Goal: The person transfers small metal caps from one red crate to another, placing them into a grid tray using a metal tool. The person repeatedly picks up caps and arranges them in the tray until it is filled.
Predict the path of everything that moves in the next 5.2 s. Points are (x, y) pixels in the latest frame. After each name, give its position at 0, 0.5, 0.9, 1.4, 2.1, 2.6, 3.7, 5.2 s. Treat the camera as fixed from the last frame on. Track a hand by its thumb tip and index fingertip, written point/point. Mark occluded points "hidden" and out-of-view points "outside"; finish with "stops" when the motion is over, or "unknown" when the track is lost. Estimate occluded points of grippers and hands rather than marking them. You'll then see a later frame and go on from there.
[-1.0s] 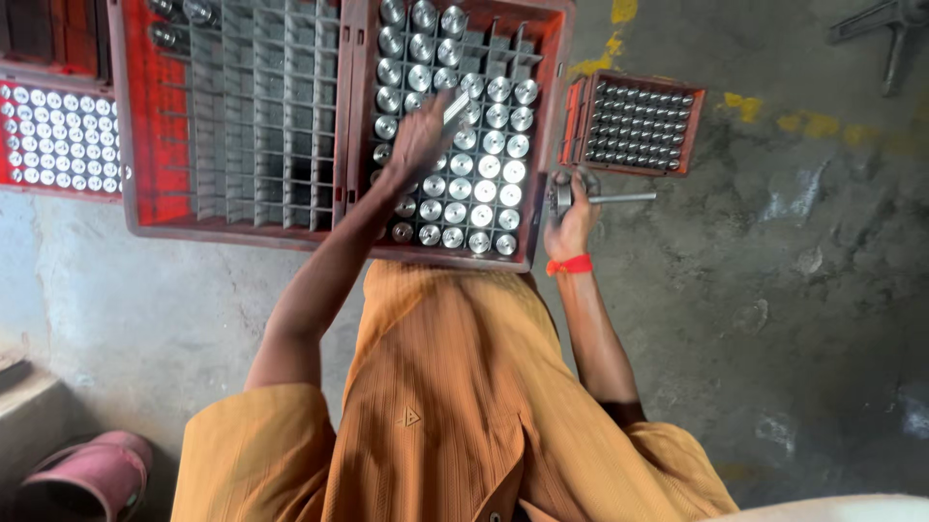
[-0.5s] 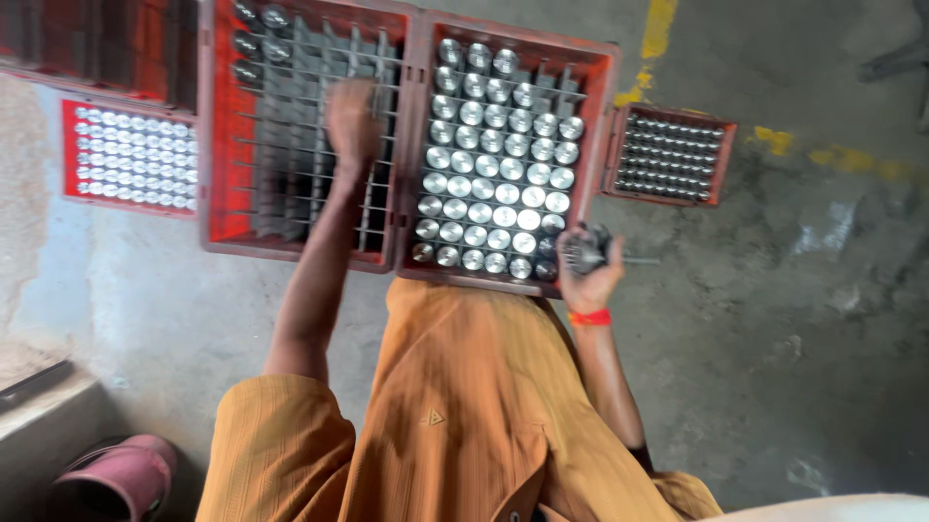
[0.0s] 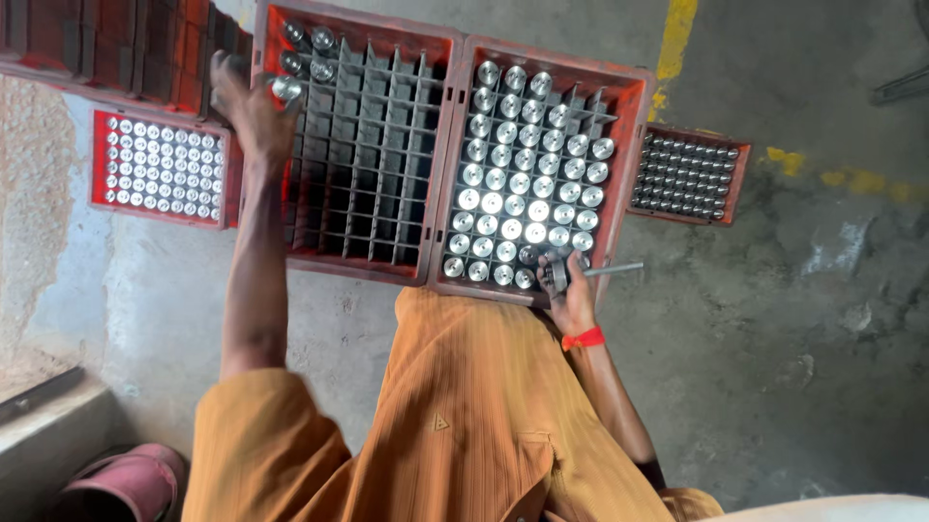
metal ring gauge with rod handle: (557, 273) (539, 234) (545, 246) (621, 239) (637, 272) (571, 281) (576, 258) (588, 282)
shiny cylindrical metal cap: (286, 91) (476, 226) (525, 262) (567, 223) (565, 90) stops
shiny cylindrical metal cap: (322, 68) (322, 68) (322, 68) (322, 68) (322, 68) (305, 74) (553, 271) (583, 118)
left hand: (306, 91)/(273, 71) (487, 234)/(469, 209) (525, 280)/(518, 260) (568, 238)/(563, 217) (377, 87)/(368, 57) (329, 88)/(307, 64) (552, 295)/(541, 271) (306, 72)/(279, 47)
right hand: (576, 252)/(562, 256) (538, 220)/(538, 214) (539, 227)/(540, 219) (633, 218)/(636, 209) (656, 254)/(642, 254) (589, 260)/(577, 261) (586, 233)/(568, 234) (613, 263)/(595, 263)

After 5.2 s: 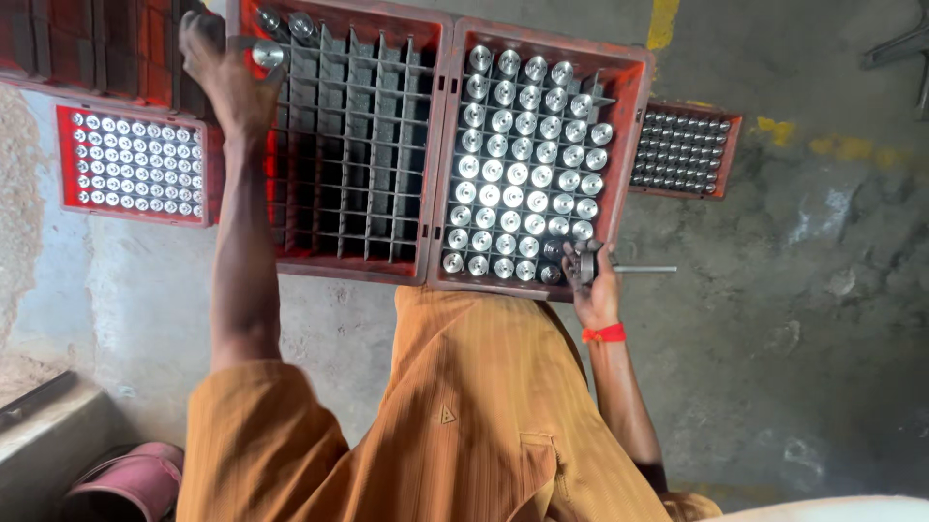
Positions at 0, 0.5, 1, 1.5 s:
metal ring gauge with rod handle: (585, 267) (545, 232) (556, 251) (610, 260)
shiny cylindrical metal cap: (266, 55) (491, 239) (536, 264) (573, 77)
left hand: (283, 62)/(251, 35) (496, 245)/(485, 221) (541, 284)/(536, 260) (566, 85)/(575, 45)
right hand: (609, 247)/(592, 247) (563, 212)/(551, 210) (580, 223)/(558, 227) (638, 240)/(620, 235)

